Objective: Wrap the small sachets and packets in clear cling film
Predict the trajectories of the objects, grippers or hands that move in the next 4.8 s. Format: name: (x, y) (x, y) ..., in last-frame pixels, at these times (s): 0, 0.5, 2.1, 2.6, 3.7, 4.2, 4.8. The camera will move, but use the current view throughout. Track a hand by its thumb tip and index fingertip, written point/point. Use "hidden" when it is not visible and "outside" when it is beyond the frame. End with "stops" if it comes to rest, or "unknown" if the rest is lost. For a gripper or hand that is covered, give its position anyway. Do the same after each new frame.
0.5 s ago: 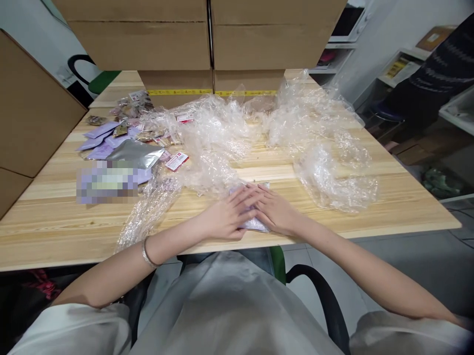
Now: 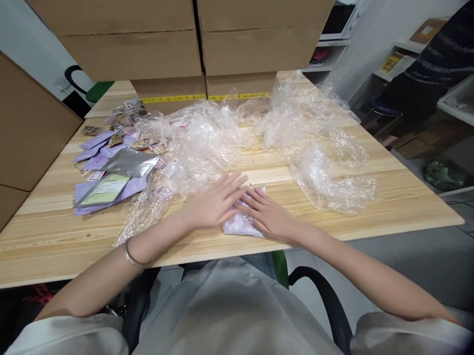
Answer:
clear cling film sheet: hidden hidden (270, 143) (238, 153) (244, 216) (225, 222) (229, 237)
left hand: (238, 209)/(247, 186) (246, 241)/(250, 201) (235, 190)/(244, 173) (217, 148)/(218, 162) (211, 187)/(241, 202) (193, 196)/(188, 199) (219, 205)/(217, 193)
right hand: (247, 221)/(233, 204) (252, 243)/(244, 208) (268, 128)/(270, 128) (253, 131)/(262, 135) (250, 179)/(245, 206) (259, 224)/(245, 213) (243, 191)/(231, 181)

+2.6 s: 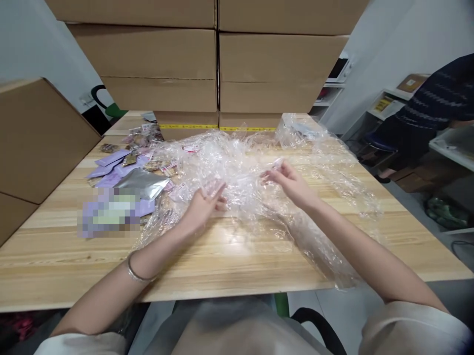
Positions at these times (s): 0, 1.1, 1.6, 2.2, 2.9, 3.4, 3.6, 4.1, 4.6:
clear cling film sheet: (248, 189) (254, 261) (233, 263) (236, 286) (225, 260) stops
silver foil packets: (131, 193) (131, 193) (131, 193) (131, 193) (131, 193) (143, 191) (134, 193) (122, 205) hidden
left hand: (229, 184)/(229, 195) (225, 231)/(251, 242) (205, 233)/(199, 234) (231, 248)/(226, 229) (184, 231)/(175, 253) (153, 199)/(142, 189) (171, 189)/(149, 177) (133, 198)/(128, 188) unknown
right hand: (264, 172)/(272, 175) (261, 222)/(254, 247) (268, 268)/(253, 253) (255, 236)/(242, 220) (264, 216)/(262, 227) (268, 209)/(264, 217) (267, 209)/(267, 222) (267, 210)/(265, 221) (266, 210)/(264, 219)

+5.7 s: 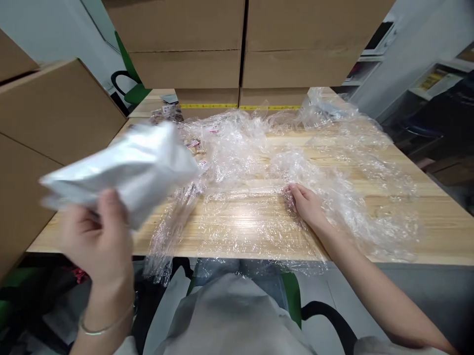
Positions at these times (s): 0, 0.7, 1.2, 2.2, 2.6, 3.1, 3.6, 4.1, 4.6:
clear cling film sheet: (248, 225) (260, 231) (264, 237) (258, 236) (258, 227) (256, 218) (258, 214) (255, 214) (245, 213)
silver foil packets: hidden (261, 220) (257, 220) (258, 219) (258, 219) (257, 218) (256, 214) (255, 214) (251, 213)
right hand: (291, 184)/(289, 197) (284, 187)/(283, 180) (285, 239)/(277, 241) (315, 258)/(297, 240) (314, 233)/(306, 241) (298, 211)/(312, 232) (305, 213)/(308, 210) (290, 210)/(303, 220) (260, 225)/(258, 201)

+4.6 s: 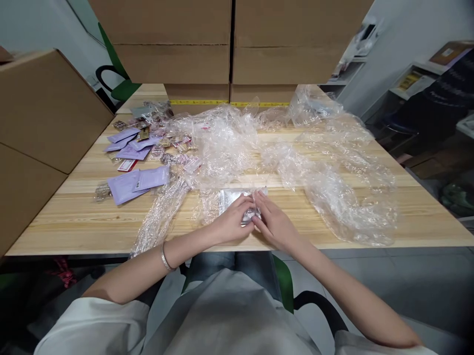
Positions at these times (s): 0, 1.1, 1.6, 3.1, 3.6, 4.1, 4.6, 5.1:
clear cling film sheet: (237, 207) (244, 209) (245, 208) (365, 94) (324, 102) stops
silver foil packets: (242, 207) (244, 209) (245, 208) (365, 94) (324, 102) stops
crumpled cling film wad: (307, 106) (307, 106) (307, 106) (307, 106) (304, 103) (306, 111) (290, 101) (281, 112)
left hand: (253, 219)/(261, 210) (240, 228)/(245, 207) (240, 216)/(248, 205) unknown
right hand: (252, 218)/(249, 195) (249, 225)/(244, 209) (256, 221)/(251, 198) (360, 99)/(359, 95) (289, 112)/(296, 96) (298, 126)/(292, 125) (281, 155)/(265, 140) (272, 194)/(277, 166)

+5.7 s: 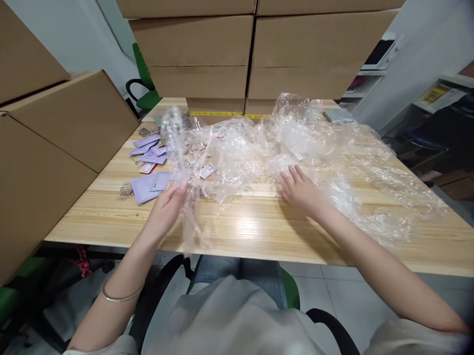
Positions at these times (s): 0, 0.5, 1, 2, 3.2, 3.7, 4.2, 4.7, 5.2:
long clear cling film piece: (185, 177) (251, 224) (249, 226) (248, 234) (245, 234) (242, 230) (254, 235) (251, 233) (256, 226)
small clear sachet with brown contents: hidden hidden (194, 190) (194, 190) (199, 182) (185, 180) (277, 222) (271, 218) (271, 218)
crumpled cling film bundle: (341, 195) (357, 212) stops
left hand: (188, 183)/(194, 193) (249, 199)/(240, 190) (213, 197)/(209, 204) (192, 190)/(196, 187) (211, 189)/(211, 178) (188, 177)/(184, 177) (289, 233)/(291, 216) (220, 244)/(238, 234) (235, 253)/(243, 246)
right hand: (281, 188)/(278, 174) (255, 200)/(251, 205) (288, 199)/(287, 214) (294, 205)/(300, 222) (298, 206)/(298, 220) (298, 206)/(294, 216) (307, 211)/(307, 201) (326, 268)/(298, 240) (318, 252)/(301, 244)

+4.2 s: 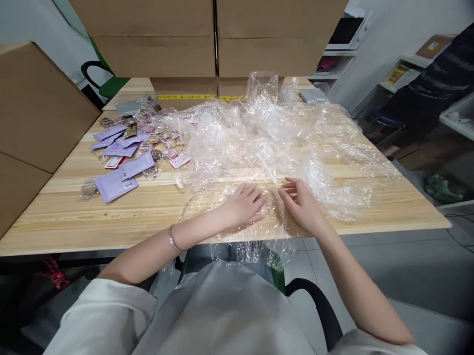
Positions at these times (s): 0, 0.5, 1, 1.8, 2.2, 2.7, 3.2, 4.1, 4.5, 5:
long clear cling film piece: (241, 222) (240, 221) (242, 215) (239, 205) (233, 210) (231, 209) (234, 210) (210, 209) (207, 208) (229, 208)
small clear sachet with brown contents: (256, 205) (249, 203) (249, 203) (234, 215) (234, 214) (233, 208) (235, 208) (219, 208) (213, 207) (224, 205)
left hand: (266, 214)/(268, 198) (198, 234)/(217, 222) (215, 241)/(223, 233) (190, 206)/(187, 208) (200, 237)/(220, 211) (189, 209)/(193, 217) (218, 220)/(228, 203) (197, 229)/(202, 232) (190, 218)/(196, 208) (224, 207)/(234, 203)
right hand: (281, 192)/(282, 182) (300, 242)/(274, 220) (292, 229)/(277, 223) (283, 191)/(290, 198) (263, 225)/(247, 206) (265, 200)/(266, 206) (263, 206)/(274, 197) (226, 222)/(219, 205) (228, 212)/(219, 205) (230, 212)/(221, 208)

